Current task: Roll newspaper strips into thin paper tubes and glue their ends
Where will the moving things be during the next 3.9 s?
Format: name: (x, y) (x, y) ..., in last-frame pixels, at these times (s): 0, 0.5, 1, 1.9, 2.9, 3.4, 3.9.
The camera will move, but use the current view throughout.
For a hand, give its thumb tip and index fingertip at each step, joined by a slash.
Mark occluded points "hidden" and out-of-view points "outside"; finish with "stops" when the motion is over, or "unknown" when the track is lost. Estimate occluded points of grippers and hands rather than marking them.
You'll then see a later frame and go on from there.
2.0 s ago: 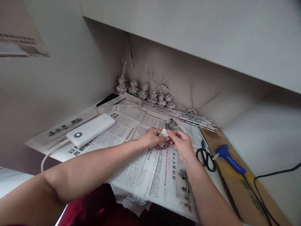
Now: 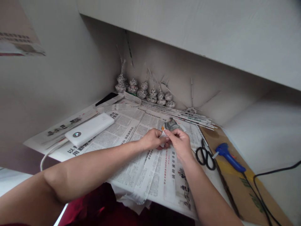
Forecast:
left hand: (173, 138)/(169, 144) (174, 140)/(172, 144) (174, 140)/(172, 146) (176, 144)/(174, 150) (177, 144)/(176, 152) stops

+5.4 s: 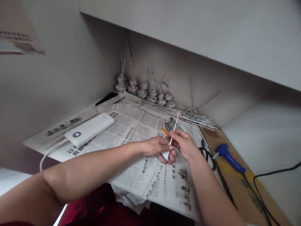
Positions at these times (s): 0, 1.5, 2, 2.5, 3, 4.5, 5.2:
newspaper strip rolled into a thin tube: (157, 166) (166, 155) (167, 155) (167, 153) (166, 153) (167, 152) (168, 151)
right hand: (171, 132)/(172, 136) (173, 131)/(170, 134) (176, 129)/(175, 132) (176, 130)/(175, 131) (176, 131)/(173, 126) (174, 131)/(169, 131) (173, 133)/(169, 134)

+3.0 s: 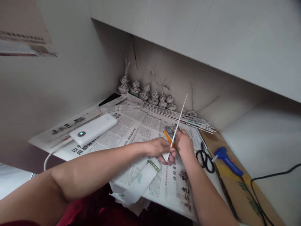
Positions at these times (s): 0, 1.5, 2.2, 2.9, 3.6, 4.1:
newspaper strip rolled into a thin tube: (167, 154) (169, 153) (170, 152) (172, 149) (175, 145) (173, 144)
grey and orange glue pouch: (170, 133) (173, 125) stops
right hand: (177, 134)/(174, 128) (176, 133)/(171, 133) (174, 135)/(170, 136) (176, 134)/(174, 135) (177, 133)/(176, 134) (177, 134)/(173, 135)

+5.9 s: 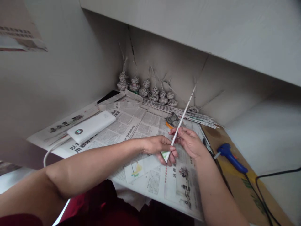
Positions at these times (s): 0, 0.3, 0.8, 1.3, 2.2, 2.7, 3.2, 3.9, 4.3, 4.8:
newspaper strip rolled into a thin tube: (185, 113) (188, 113) (186, 110) (189, 112) (183, 110) (183, 106) (186, 105) (184, 105) (182, 105) (187, 108)
left hand: (179, 148)/(178, 157) (178, 148)/(178, 157) (178, 148)/(178, 157) (178, 150)/(176, 159) (176, 146)/(175, 154) (176, 145)/(175, 153) (175, 146)/(175, 152) (175, 145)/(174, 151) (175, 146)/(174, 151) (173, 146)/(174, 147)
right hand: (178, 130)/(174, 132) (179, 129)/(175, 131) (184, 125)/(177, 125) (177, 128)/(178, 125) (181, 124)/(182, 120) (174, 128)/(171, 129) (175, 128)/(172, 129) (173, 129)/(170, 130) (176, 127)/(173, 128) (176, 127)/(173, 128)

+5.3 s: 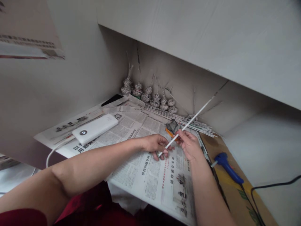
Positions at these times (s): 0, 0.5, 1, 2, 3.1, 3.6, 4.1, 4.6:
newspaper strip rolled into a thin tube: (194, 117) (204, 116) (226, 128) (210, 149) (181, 144) (174, 158) (163, 170) (164, 168)
left hand: (170, 154)/(172, 150) (166, 144)/(165, 142) (158, 134)/(158, 130) (154, 114)/(153, 114) (131, 99)/(134, 102) (132, 100)/(133, 104) stops
right hand: (179, 131)/(178, 133) (181, 130)/(179, 131) (178, 130)/(177, 131) (174, 130)/(172, 129) (187, 163)/(190, 150) (183, 174)/(180, 172) (175, 200)/(173, 202) (178, 207)/(176, 207)

